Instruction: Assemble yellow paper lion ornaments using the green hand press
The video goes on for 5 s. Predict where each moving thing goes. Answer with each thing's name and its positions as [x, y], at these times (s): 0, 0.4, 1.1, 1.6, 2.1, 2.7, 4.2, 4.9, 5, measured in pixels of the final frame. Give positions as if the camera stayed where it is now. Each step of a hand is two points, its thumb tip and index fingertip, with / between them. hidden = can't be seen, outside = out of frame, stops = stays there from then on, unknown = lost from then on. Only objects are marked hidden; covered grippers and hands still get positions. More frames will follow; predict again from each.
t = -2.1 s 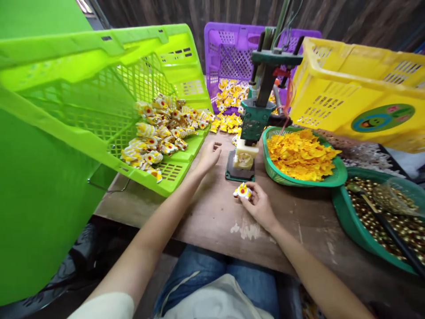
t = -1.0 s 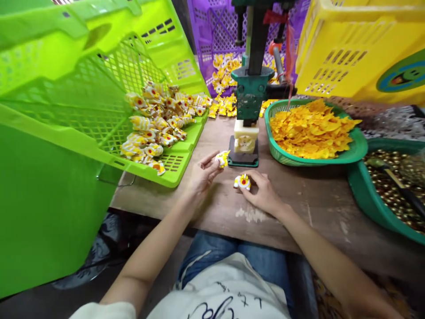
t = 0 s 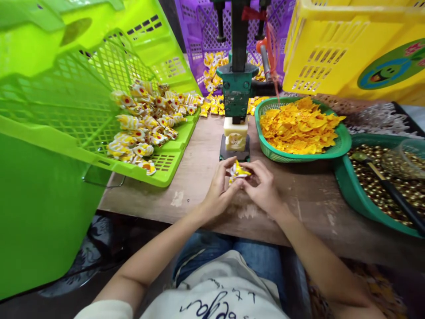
yellow-white lion body: [236, 179] [236, 181] [248, 168] [240, 176] [237, 180] [234, 176] [238, 186] [239, 189] [239, 189]
yellow-white lion face piece: [239, 170] [216, 155] [227, 161] [229, 165] [232, 169] [233, 165] [242, 173] [240, 177] [240, 178]
left hand: [241, 179]/[236, 160] [208, 142]/[223, 146] [221, 150]/[234, 153] [223, 157]/[234, 158] [229, 161]/[237, 161] [226, 154]/[235, 154] [237, 163]/[249, 163] stops
right hand: [239, 180]/[237, 167] [238, 186]/[233, 176] [245, 174]/[246, 163] [238, 182]/[238, 164] [239, 185]/[232, 171] [251, 167]/[249, 151] [247, 178]/[248, 166] stops

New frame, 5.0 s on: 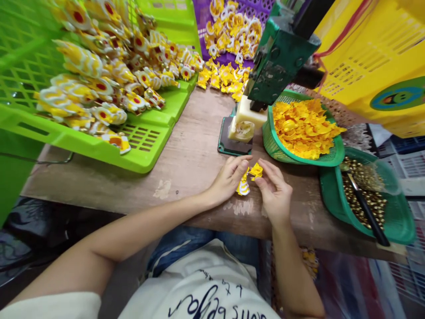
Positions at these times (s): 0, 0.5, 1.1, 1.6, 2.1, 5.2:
yellow-white lion body: [243, 187] [244, 187] [243, 187] [253, 182] [251, 179] [240, 138]
yellow-white lion face piece: [245, 175] [245, 172] [243, 171] [254, 168] [246, 166] hidden
yellow lion head backing: [256, 170] [248, 171] [246, 170] [258, 167] hidden hidden
left hand: [248, 160]/[255, 158] [244, 160]/[252, 159] [243, 163]/[250, 158] [258, 166]/[255, 170] [245, 148]/[240, 163] [227, 119]/[230, 117]
right hand: [255, 176]/[257, 161] [247, 175]/[248, 165] [245, 175]/[247, 172] [271, 167]/[261, 169] [260, 180]/[252, 176] [293, 147]/[293, 158]

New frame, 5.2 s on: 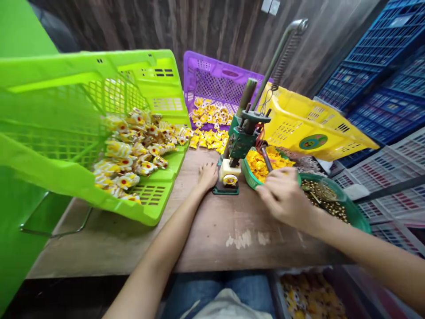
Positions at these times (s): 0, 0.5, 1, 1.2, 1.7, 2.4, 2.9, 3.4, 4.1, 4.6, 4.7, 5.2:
yellow-white lion body: [230, 180] [230, 180] [230, 180] [227, 178] [232, 187] [279, 214] [280, 213] [284, 213] stops
yellow-white lion face piece: hidden hidden hidden hidden [230, 179] [284, 209] [285, 210] [289, 211] stops
yellow lion head backing: hidden hidden hidden hidden [231, 177] [287, 209] [288, 211] [292, 210] stops
yellow-white lion body: hidden hidden hidden hidden hidden hidden [201, 165] [240, 207] [237, 206] [240, 202] [242, 204] [241, 209]
yellow-white lion face piece: hidden hidden hidden hidden hidden hidden hidden hidden hidden [224, 196] [229, 202] [228, 204]
metal hand press lever: [267, 160] hidden hidden hidden hidden [256, 126] stops

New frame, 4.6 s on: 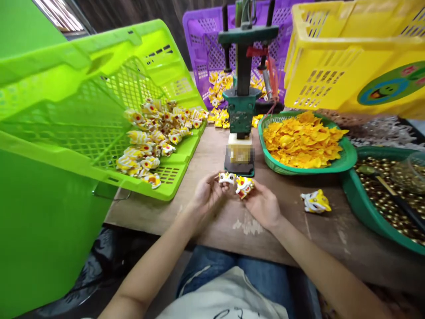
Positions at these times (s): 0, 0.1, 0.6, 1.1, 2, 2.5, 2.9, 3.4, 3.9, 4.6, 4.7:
yellow-white lion body: [244, 186] [246, 188] [241, 194] [233, 198] [231, 203] [233, 195] [252, 197] [239, 190] [236, 190] [244, 198] [245, 198]
yellow-white lion face piece: [227, 178] [231, 186] [230, 187] [223, 188] [228, 190] [228, 187] [247, 186] [242, 179] [237, 178] [244, 184] [244, 185]
yellow lion head backing: hidden hidden hidden hidden hidden hidden hidden [261, 182] [265, 194] [250, 184] [250, 185]
left hand: [222, 172]/[224, 173] [229, 178]/[227, 180] [230, 173]/[230, 180] [220, 175]/[224, 178] [227, 175]/[229, 185] [225, 173]/[232, 178] [243, 174]/[249, 175] [234, 164]/[250, 172] [229, 168]/[246, 171] [246, 186]/[249, 173] [246, 186]/[250, 174]
right hand: [252, 181]/[244, 181] [253, 183]/[245, 181] [248, 199]/[241, 187] [230, 209]/[228, 189] [225, 215]/[222, 198] [310, 140]/[307, 137] [304, 141]/[308, 142] [268, 174]/[264, 172] [266, 196]/[265, 186] [246, 192]/[255, 182] [247, 192]/[255, 183]

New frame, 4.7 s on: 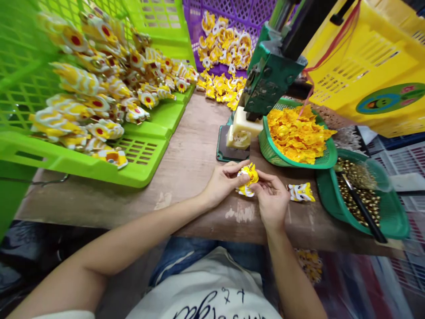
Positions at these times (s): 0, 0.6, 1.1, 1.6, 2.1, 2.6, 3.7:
yellow-white lion body: [246, 189] [246, 191] [244, 190] [244, 192] [247, 196] [241, 183] [257, 169]
yellow-white lion face piece: [246, 174] [247, 175] [245, 176] [246, 178] [248, 183] [242, 170] [248, 159]
yellow lion head backing: [252, 175] [253, 175] [252, 174] [252, 178] [255, 182] [247, 171] [252, 156]
left hand: [251, 177]/[251, 162] [252, 176]/[252, 164] [252, 176]/[253, 166] [254, 180]/[254, 169] [256, 187]/[257, 173] [250, 169]/[250, 166] [229, 155]/[232, 149]
right hand: [250, 182]/[257, 173] [254, 180]/[258, 174] [252, 180]/[257, 176] [253, 183]/[256, 179] [256, 189]/[258, 186] [243, 182]/[250, 166] [245, 172]/[257, 158]

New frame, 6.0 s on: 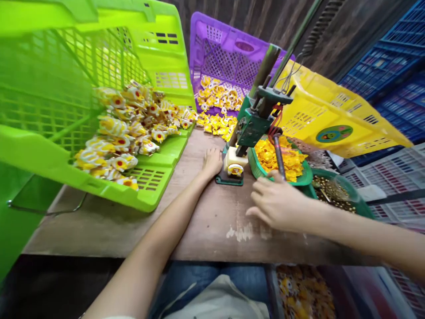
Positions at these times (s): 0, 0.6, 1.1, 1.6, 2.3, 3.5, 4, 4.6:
yellow-white lion body: [235, 170] [235, 170] [235, 170] [235, 170] [244, 198] [289, 206] [298, 206] [298, 206]
yellow-white lion face piece: hidden hidden hidden hidden [251, 191] hidden [286, 202] hidden
yellow lion head backing: hidden hidden hidden hidden [255, 188] hidden hidden [290, 198]
yellow-white lion body: hidden hidden hidden hidden hidden hidden [233, 187] [247, 204]
metal hand press lever: [279, 158] [273, 155] hidden hidden hidden [271, 109] stops
right hand: [242, 202]/[253, 203] [253, 195]/[256, 199] unknown

